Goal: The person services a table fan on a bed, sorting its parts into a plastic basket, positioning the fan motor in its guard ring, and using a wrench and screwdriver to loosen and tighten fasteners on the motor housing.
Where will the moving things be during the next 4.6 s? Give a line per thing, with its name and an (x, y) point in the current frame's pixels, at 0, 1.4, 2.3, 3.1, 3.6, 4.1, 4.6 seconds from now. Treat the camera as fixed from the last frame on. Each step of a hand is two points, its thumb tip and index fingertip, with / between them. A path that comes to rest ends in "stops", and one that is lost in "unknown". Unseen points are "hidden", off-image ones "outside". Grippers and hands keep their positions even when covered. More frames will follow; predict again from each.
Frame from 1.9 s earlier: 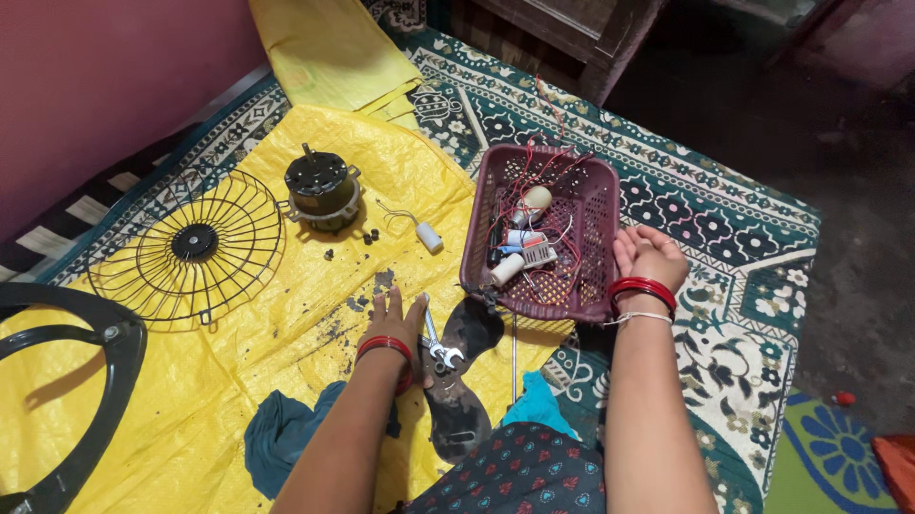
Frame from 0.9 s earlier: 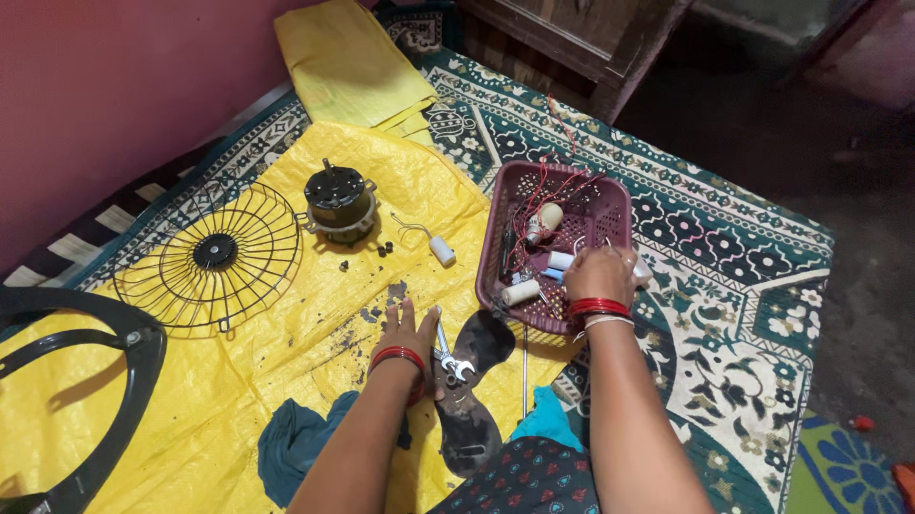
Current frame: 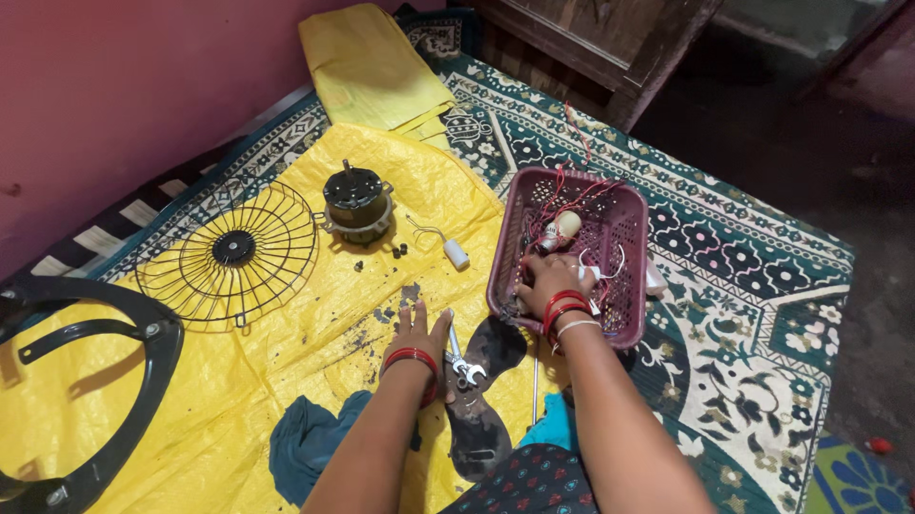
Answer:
left hand: (447, 407)/(449, 307) (448, 409)/(449, 307) (463, 367)/(446, 303) (402, 298)/(409, 292) (387, 304)/(375, 296) (383, 289)/(379, 261) (383, 289)/(382, 262)
right hand: (519, 288)/(523, 265) (569, 284)/(581, 279) (472, 271)/(491, 237) (503, 259)/(486, 263) (492, 265)/(466, 258) (476, 305)/(442, 305) (469, 309)/(438, 308)

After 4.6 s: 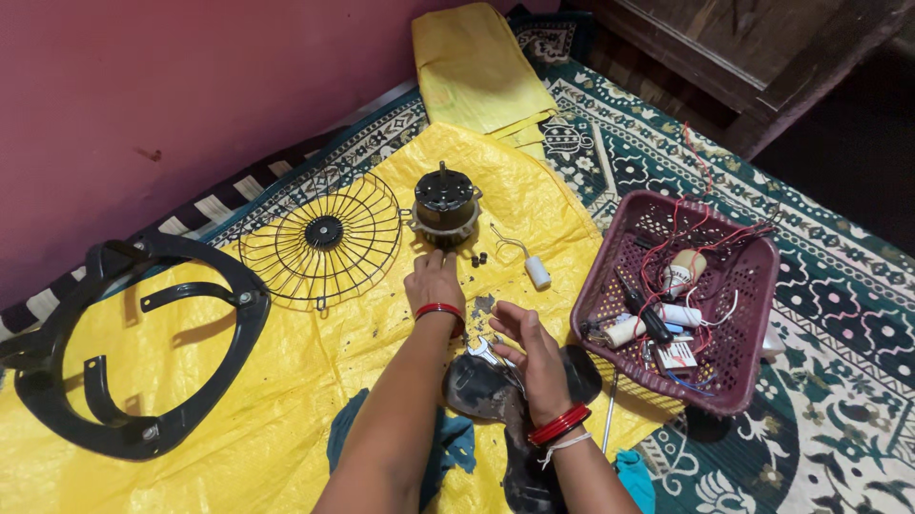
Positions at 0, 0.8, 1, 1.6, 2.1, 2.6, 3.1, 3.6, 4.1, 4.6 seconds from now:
black fan guard ring: (140, 343) (140, 343) (140, 343) (140, 343) (140, 343) (140, 343) (150, 330) (176, 353) (222, 438) (204, 388)
left hand: (449, 278)/(452, 251) (449, 301)/(449, 293) (475, 301)/(470, 293) (522, 389)/(512, 323) (337, 365)/(323, 366) (271, 346)/(210, 313) (220, 323)/(208, 337) (195, 272)/(224, 283) (228, 242)/(262, 253) (245, 278)/(254, 245)
right hand: (538, 315)/(503, 307) (545, 306)/(519, 309) (540, 323)/(535, 318) (551, 286)/(494, 285) (520, 292)/(501, 290) (488, 333)/(495, 294) (488, 347)/(491, 332) (501, 317)/(503, 306) (496, 323)/(502, 316) (493, 347)/(499, 338)

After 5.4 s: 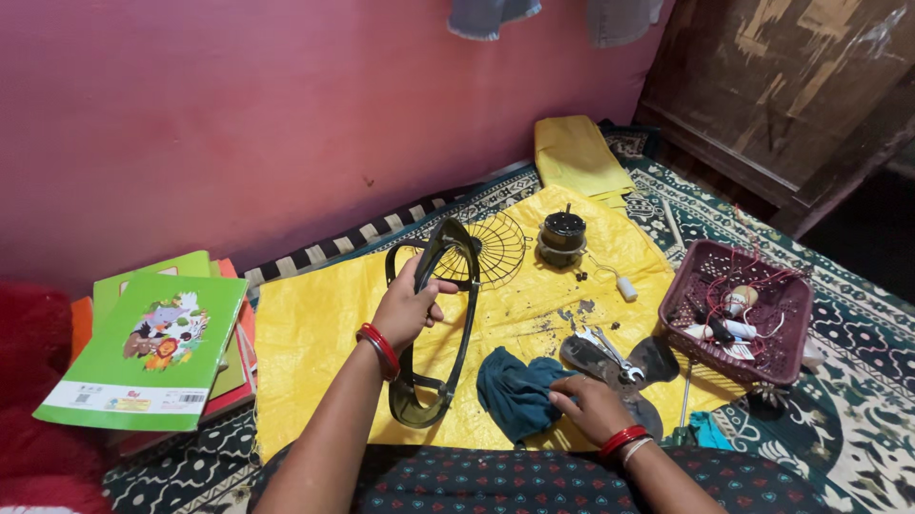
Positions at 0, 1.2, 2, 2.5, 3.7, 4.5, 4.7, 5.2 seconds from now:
black fan guard ring: (433, 323) (486, 322) (463, 324) (459, 304) (477, 306) (466, 377) stops
black fan motor: (562, 238) (562, 238) (562, 238) (570, 251) (598, 268) (546, 289) (523, 296) (479, 297)
left hand: (433, 284)/(430, 251) (548, 309)/(527, 269) (494, 299)/(483, 265) (488, 331)/(473, 291) (566, 327)/(502, 251) (522, 333)/(497, 254) (533, 323)/(492, 251) (470, 303)/(493, 275)
right hand: (553, 395)/(555, 388) (568, 395)/(571, 390) (578, 292)/(577, 289) (560, 262)/(614, 238) (636, 270)/(646, 260) (604, 265)/(587, 257) (583, 273)/(567, 270) (594, 292)/(564, 285)

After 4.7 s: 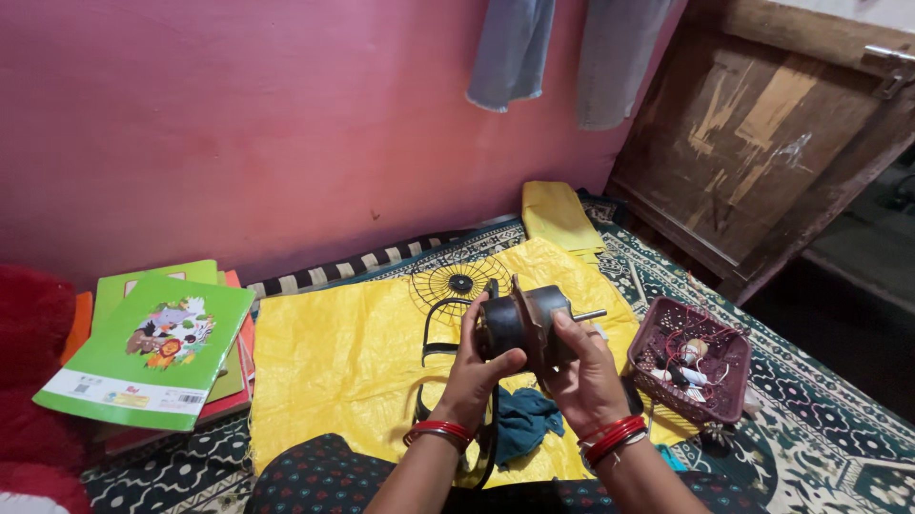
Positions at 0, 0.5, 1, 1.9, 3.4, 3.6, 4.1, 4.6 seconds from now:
black fan guard ring: (465, 393) (465, 393) (470, 410) (433, 397) (408, 415) (406, 415) (401, 418) (396, 419)
black fan motor: (525, 327) (488, 325) (467, 309) (387, 334) (403, 376) (404, 378) (399, 383) (393, 381)
left hand: (523, 355)/(487, 292) (467, 335)/(487, 313) (437, 320)/(464, 303) (399, 353)/(363, 306) (409, 410)/(382, 352) (409, 412)/(382, 353) (401, 419)/(378, 359) (399, 416)/(371, 357)
right hand: (565, 317)/(551, 315) (572, 336)/(545, 329) (495, 396)/(510, 364) (510, 383)/(503, 381) (469, 424)/(480, 418) (467, 429)/(477, 426) (458, 434)/(465, 430) (455, 435)/(460, 437)

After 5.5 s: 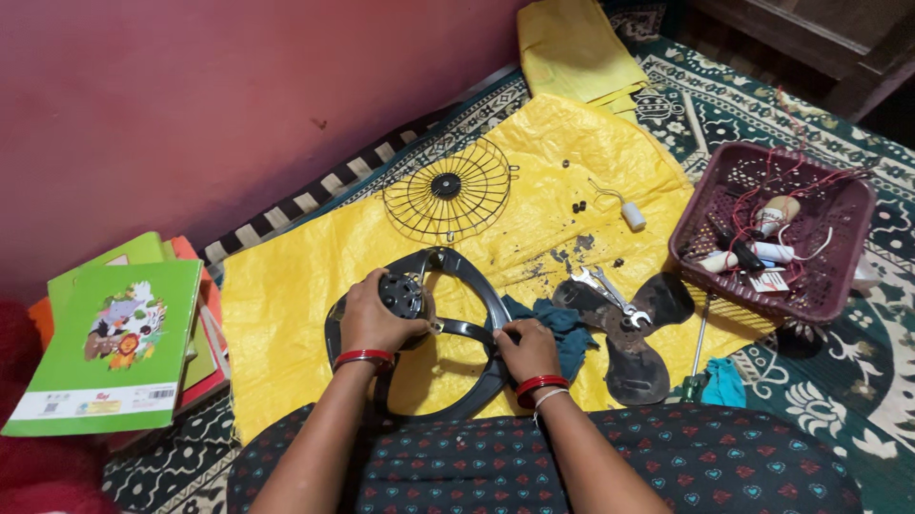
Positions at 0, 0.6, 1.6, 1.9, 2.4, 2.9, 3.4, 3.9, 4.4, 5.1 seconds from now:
left hand: (426, 328)/(381, 272) (439, 317)/(390, 265) (438, 312)/(423, 300) (464, 332)/(430, 306) (477, 336)/(450, 309) (476, 334)/(449, 309) (470, 332)/(442, 309) (457, 324)/(438, 324) stops
right hand: (496, 333)/(505, 332) (502, 327)/(510, 324) (482, 300)/(489, 272) (463, 285)/(485, 236) (466, 303)/(467, 232) (465, 307)/(462, 234) (458, 292)/(465, 230) (508, 315)/(506, 280) (508, 313)/(507, 280) (495, 302)/(500, 282)

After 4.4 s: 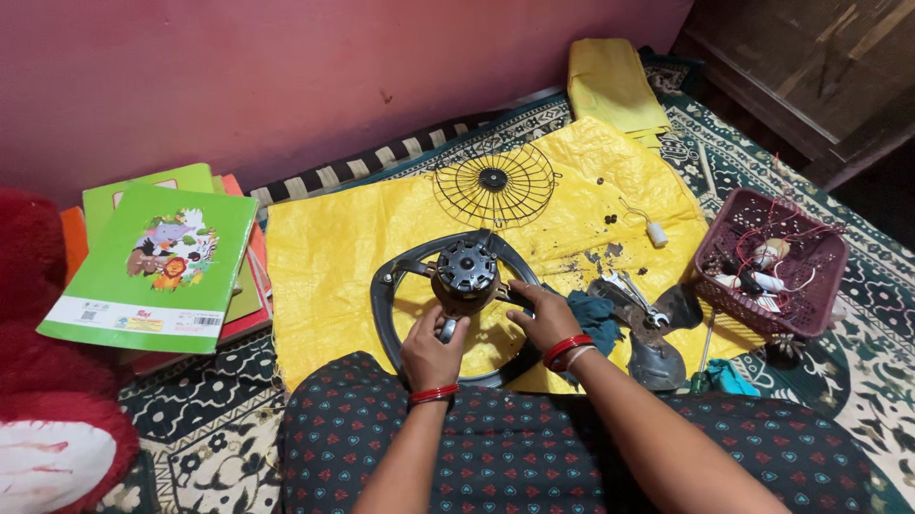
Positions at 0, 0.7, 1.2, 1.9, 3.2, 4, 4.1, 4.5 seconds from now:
left hand: (464, 319)/(440, 308) (460, 320)/(442, 314) (457, 319)/(435, 310) (486, 318)/(483, 283) (584, 309)/(584, 308) (567, 312)/(563, 305) (566, 313)/(561, 308) (549, 302)/(537, 315)
right hand: (509, 314)/(511, 283) (497, 302)/(503, 285) (499, 305)/(506, 275) (667, 289)/(676, 273) (592, 327)/(594, 306) (563, 296)/(557, 324) (561, 297)/(554, 323) (546, 308)/(534, 328)

